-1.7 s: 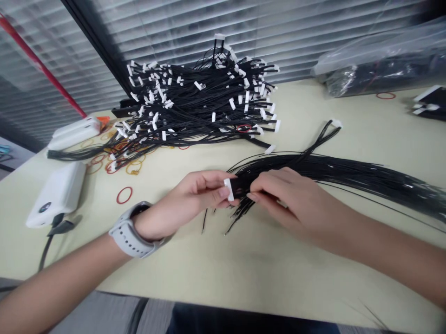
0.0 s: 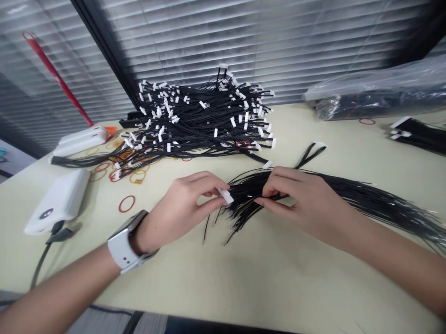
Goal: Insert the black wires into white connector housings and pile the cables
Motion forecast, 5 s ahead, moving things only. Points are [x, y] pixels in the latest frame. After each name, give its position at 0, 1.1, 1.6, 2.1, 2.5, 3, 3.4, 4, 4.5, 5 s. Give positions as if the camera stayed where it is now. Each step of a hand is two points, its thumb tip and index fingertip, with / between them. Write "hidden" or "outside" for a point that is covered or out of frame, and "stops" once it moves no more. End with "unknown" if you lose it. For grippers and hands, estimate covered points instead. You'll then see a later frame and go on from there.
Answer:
white connector housing with black wires: [227, 197] [222, 188] [223, 190] [223, 191] [223, 191] [223, 191] [224, 194] [229, 202] stops
thin black wire: hidden hidden [251, 205] [248, 199] [253, 197] [256, 196] [255, 196] [249, 202] stops
left hand: [224, 198]/[230, 194] [227, 189]/[230, 188] [227, 188]/[230, 191] [227, 190]/[231, 191] [225, 190]/[229, 192] [226, 190]/[231, 191] [227, 193]/[233, 194] [231, 200]/[240, 200] stops
right hand: [261, 196]/[268, 199] [261, 213]/[246, 214] [265, 201]/[259, 210] [257, 198]/[252, 202] [262, 198]/[262, 206] [263, 197]/[264, 208] [265, 197]/[262, 204] [258, 202]/[256, 210] [256, 203]/[256, 213] [255, 203]/[254, 214]

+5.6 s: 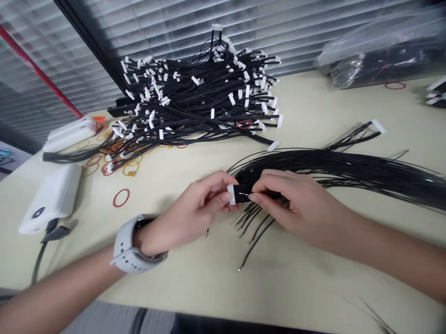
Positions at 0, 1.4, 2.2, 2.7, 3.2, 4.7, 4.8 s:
white connector housing with black wires: [231, 195] [228, 186] [231, 190] [232, 192] [235, 197] [239, 203] [238, 201]
left hand: [234, 193]/[243, 192] [230, 185]/[237, 185] [235, 190]/[243, 188] [234, 192]/[243, 190] [237, 196]/[247, 195] [241, 202]/[245, 204] [241, 202]/[245, 204]
right hand: [255, 192]/[257, 202] [270, 187]/[261, 195] [264, 188]/[257, 188] [265, 192]/[261, 193] [264, 191]/[258, 192] [259, 195]/[255, 203] [260, 195]/[255, 204]

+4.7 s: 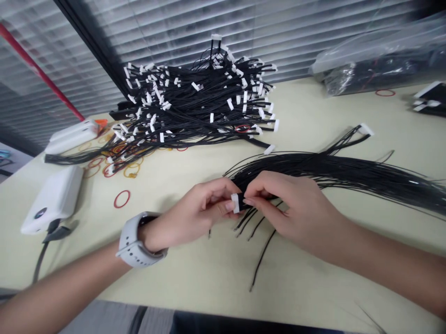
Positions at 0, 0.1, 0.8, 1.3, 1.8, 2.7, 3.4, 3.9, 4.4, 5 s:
white connector housing with black wires: [236, 203] [235, 202] [225, 184] [226, 185] [225, 184] [221, 184] [221, 184] [222, 185] [226, 191] [229, 195]
thin black wire: hidden hidden hidden hidden [244, 205] [256, 184] [255, 187] [254, 189] [250, 188] [247, 194]
left hand: [238, 203]/[241, 205] [238, 202]/[241, 204] [228, 185]/[234, 182] [230, 183]/[235, 183] [229, 184]/[235, 184] [223, 183]/[229, 181] [224, 183]/[231, 182] [225, 184]/[231, 182] [228, 189]/[235, 189] [231, 193]/[238, 191]
right hand: [255, 196]/[251, 204] [256, 196]/[251, 204] [259, 240]/[256, 224] [269, 206]/[262, 213] [258, 203]/[253, 211] [266, 188]/[271, 197] [266, 189]/[271, 197] [264, 192]/[274, 200] [260, 191]/[262, 197] [258, 196]/[260, 203]

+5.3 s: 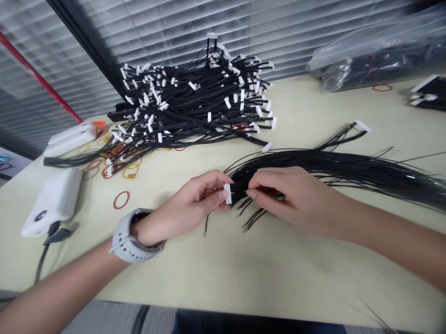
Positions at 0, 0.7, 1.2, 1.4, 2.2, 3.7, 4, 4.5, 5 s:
right hand: [253, 193]/[256, 200] [254, 194]/[258, 205] [250, 193]/[252, 202] [247, 193]/[250, 201] [253, 216]/[253, 209] [256, 190]/[256, 200] [256, 190]/[257, 200] [257, 191]/[257, 202] [258, 196]/[258, 205]

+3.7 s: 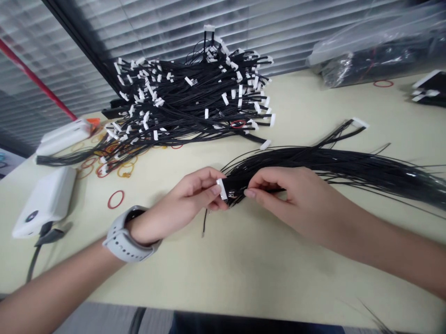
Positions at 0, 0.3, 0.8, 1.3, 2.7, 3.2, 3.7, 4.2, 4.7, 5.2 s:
right hand: [253, 189]/[254, 199] [253, 190]/[254, 199] [254, 190]/[254, 201] [255, 196]/[255, 205] [254, 196]/[257, 207] [252, 198]/[256, 208] [251, 199]/[256, 209] [252, 198]/[257, 206] [253, 201]/[257, 211] [247, 199]/[250, 208]

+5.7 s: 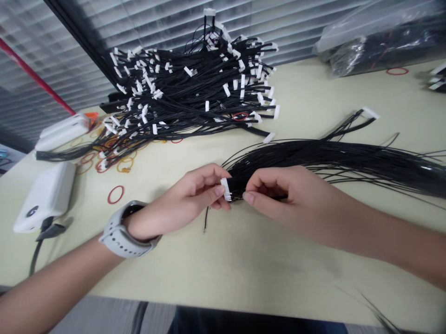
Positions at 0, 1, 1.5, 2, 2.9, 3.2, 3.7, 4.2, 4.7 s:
white connector housing with black wires: [226, 189] [225, 187] [225, 187] [226, 187] [226, 189] [228, 191] [234, 199] [231, 188] [236, 195]
thin black wire: [240, 195] [242, 193] [242, 188] [242, 189] [237, 193] [238, 195] [243, 202] [242, 194] [249, 202]
left hand: [229, 187]/[234, 186] [227, 185]/[233, 184] [227, 185]/[231, 185] [228, 185]/[233, 186] [229, 187]/[234, 186] [233, 190]/[235, 188] [235, 198]/[236, 189] [237, 200]/[242, 183] [240, 205]/[250, 191]
right hand: [249, 197]/[253, 210] [254, 192]/[258, 202] [253, 189]/[258, 198] [253, 190]/[254, 196] [249, 190]/[252, 197] [249, 194]/[252, 201] [252, 199]/[257, 209] [250, 192]/[253, 199] [255, 202]/[268, 212]

